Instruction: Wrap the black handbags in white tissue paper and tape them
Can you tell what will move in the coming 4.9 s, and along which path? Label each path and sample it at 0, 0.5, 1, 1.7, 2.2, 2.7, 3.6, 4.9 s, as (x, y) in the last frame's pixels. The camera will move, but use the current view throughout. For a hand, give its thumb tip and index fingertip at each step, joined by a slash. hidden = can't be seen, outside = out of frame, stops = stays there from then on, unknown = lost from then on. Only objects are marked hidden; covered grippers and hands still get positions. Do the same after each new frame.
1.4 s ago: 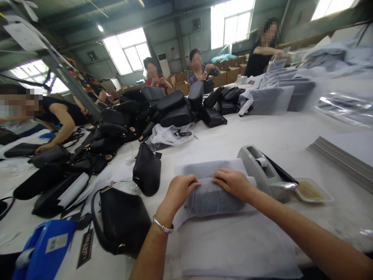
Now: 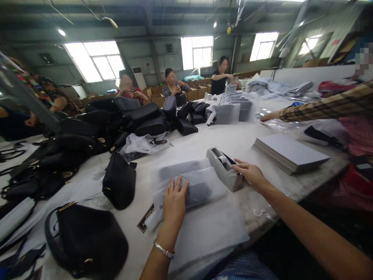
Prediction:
piece of clear tape: hidden (239, 173) (241, 177) (231, 176) (191, 174) (194, 171) stops
piece of clear tape: hidden hidden hidden hidden hidden hidden (242, 178) (174, 176)
left hand: (184, 192)/(188, 181) (184, 192)/(188, 182) (183, 193)/(188, 182) (183, 192)/(188, 182) (182, 194)/(188, 182) (183, 192)/(188, 181) (183, 191)/(187, 181) (169, 187)/(167, 169)
right hand: (231, 166)/(230, 167) (243, 175)/(241, 172) (249, 179)/(245, 179) (237, 183)/(229, 184) (194, 175)/(196, 168) (230, 158)/(231, 156) (243, 181)/(242, 182) (178, 182)/(177, 173)

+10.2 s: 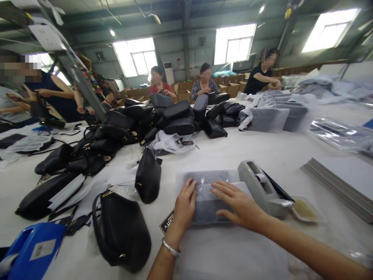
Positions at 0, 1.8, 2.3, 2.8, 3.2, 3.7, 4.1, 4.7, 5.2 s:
black handbag with tag: (211, 201) (205, 166) (233, 157) (265, 146) (296, 136) stops
white tissue paper sheet: (212, 199) (208, 167) (235, 156) (266, 144) (295, 133) stops
black handbag with gold zipper: (148, 176) (148, 176) (148, 176) (151, 170) (158, 172) (182, 173) (215, 205) (212, 209) (210, 209)
left hand: (194, 193)/(197, 182) (183, 175)/(179, 167) (170, 185)/(168, 171) (153, 176)/(144, 169) (169, 185)/(167, 174) (167, 184)/(152, 166) (194, 216)/(192, 210) (192, 214)/(194, 210) (193, 222)/(197, 215)
right hand: (219, 209)/(211, 190) (213, 159)/(205, 154) unknown

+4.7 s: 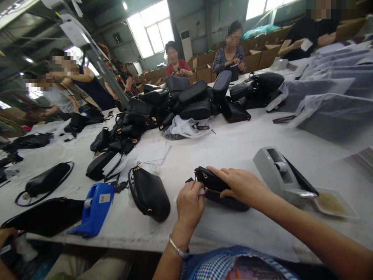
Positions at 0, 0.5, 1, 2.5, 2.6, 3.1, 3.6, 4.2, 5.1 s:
black handbag with gold zipper: (221, 189) (220, 189) (220, 190) (222, 193) (223, 193) (226, 188) (219, 179) (224, 180) (224, 180)
left hand: (202, 190)/(204, 188) (202, 197)/(206, 192) (204, 196)/(207, 189) (202, 191)/(202, 190) (203, 193)/(202, 188) (198, 194)/(200, 177) (186, 191)/(196, 181) (196, 191)/(202, 175) (217, 196)/(219, 178)
right hand: (223, 193)/(209, 167) (223, 195)/(210, 172) (223, 195)/(210, 172) (223, 194)/(209, 175) (224, 196)/(211, 172) (235, 185)/(219, 171) (230, 194)/(218, 189) (240, 208)/(227, 197) (339, 193)/(335, 184)

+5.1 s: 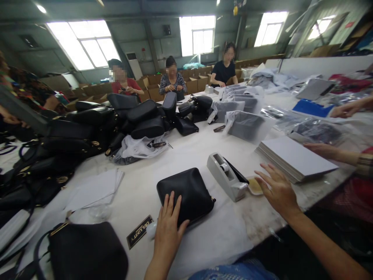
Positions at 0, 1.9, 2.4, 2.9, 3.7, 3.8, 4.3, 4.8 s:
white tissue paper sheet: (195, 218) (184, 169) (184, 168) (182, 171) (185, 191) (186, 191) (191, 207) (194, 220)
right hand: (256, 179)/(253, 172) (178, 154)/(178, 151) (179, 149)/(176, 147) (179, 151)/(173, 151) (202, 192)/(191, 194) (203, 193)/(191, 195) (221, 257)/(211, 237) (213, 256)/(212, 256)

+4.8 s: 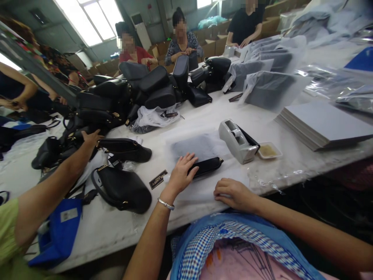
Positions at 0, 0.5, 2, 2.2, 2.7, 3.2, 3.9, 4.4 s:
white tissue paper sheet: (201, 171) (196, 158) (198, 152) stops
piece of clear tape: hidden hidden hidden hidden hidden (253, 150) (214, 147) (200, 142)
left hand: (197, 167)/(199, 159) (193, 167)/(194, 164) (196, 161)/(199, 155) stops
right hand: (216, 197)/(216, 198) (205, 158)/(206, 158) (201, 146)/(201, 144) (225, 135)/(223, 130) (247, 140)/(246, 143) (259, 152)/(256, 154) (217, 151)/(217, 153) (204, 146)/(207, 141)

